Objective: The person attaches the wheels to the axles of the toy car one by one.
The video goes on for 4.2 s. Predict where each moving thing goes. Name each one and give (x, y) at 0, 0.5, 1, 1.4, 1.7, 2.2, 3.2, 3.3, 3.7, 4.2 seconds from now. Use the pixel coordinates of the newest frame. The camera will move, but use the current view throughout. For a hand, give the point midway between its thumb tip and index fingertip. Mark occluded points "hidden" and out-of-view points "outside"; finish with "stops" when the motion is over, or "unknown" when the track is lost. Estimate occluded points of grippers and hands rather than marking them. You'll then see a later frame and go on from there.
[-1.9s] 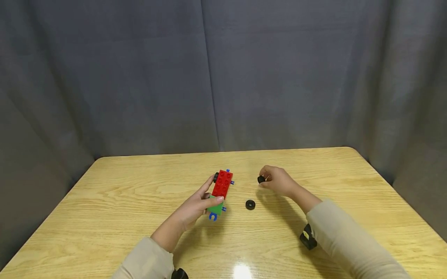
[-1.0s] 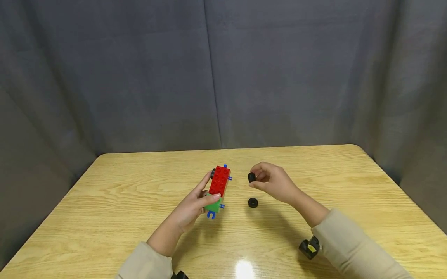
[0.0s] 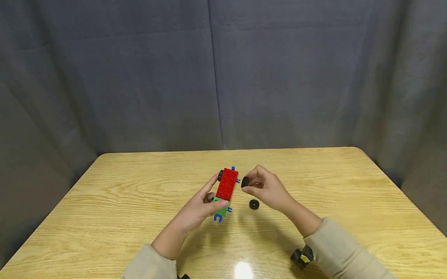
red and green toy block car: (226, 191) (227, 193) (226, 194) (227, 194) (229, 194) (231, 196) (231, 198) (233, 199) stops
left hand: (224, 182) (226, 184) (224, 184) (224, 185) (225, 186) (228, 188) (229, 189) stops

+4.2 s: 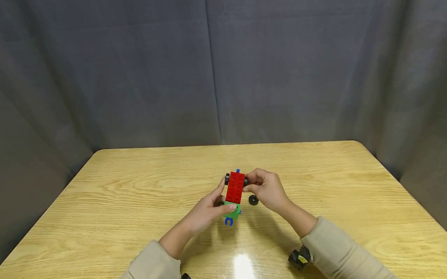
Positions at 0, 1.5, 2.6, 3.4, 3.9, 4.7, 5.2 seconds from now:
red and green toy block car: (234, 195) (231, 193) (225, 189) (221, 186) (220, 185) stops
black toy wheel: (246, 182) (242, 180) (236, 176) (231, 172) (229, 172) (228, 168) (229, 167)
left hand: (232, 186) (227, 184) (222, 181) (219, 180) stops
right hand: (243, 182) (241, 178) (250, 185) (253, 194) (253, 198) (250, 194) (247, 192)

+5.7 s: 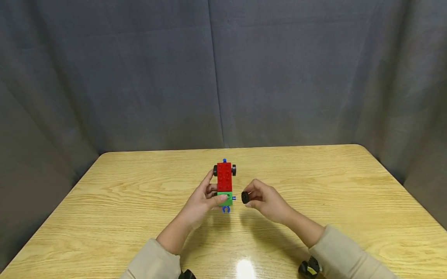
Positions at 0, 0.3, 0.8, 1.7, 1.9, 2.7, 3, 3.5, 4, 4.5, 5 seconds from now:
red and green toy block car: (225, 184) (225, 184) (226, 185) (228, 188) (228, 188) (229, 192) (230, 187) (234, 193) (234, 194) (235, 194) (233, 200)
black toy wheel: (234, 170) (234, 170) (236, 171) (238, 174) (238, 173) (238, 177) (239, 172) (243, 178) (245, 179) (246, 180) (246, 188)
black toy wheel: (245, 197) (242, 200) (241, 199) (241, 202) (242, 202) (243, 205) (243, 202) (244, 207) (243, 208) (243, 209) (238, 217)
left hand: (221, 178) (221, 178) (222, 180) (224, 182) (224, 182) (226, 186) (226, 183) (230, 186) (231, 186) (231, 187) (230, 192)
right hand: (244, 196) (241, 198) (240, 198) (240, 200) (240, 200) (241, 202) (241, 199) (242, 204) (240, 207) (244, 206) (247, 200)

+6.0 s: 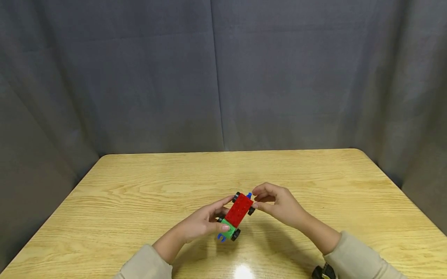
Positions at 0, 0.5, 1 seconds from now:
black toy wheel: (251, 210) (251, 216) (251, 219)

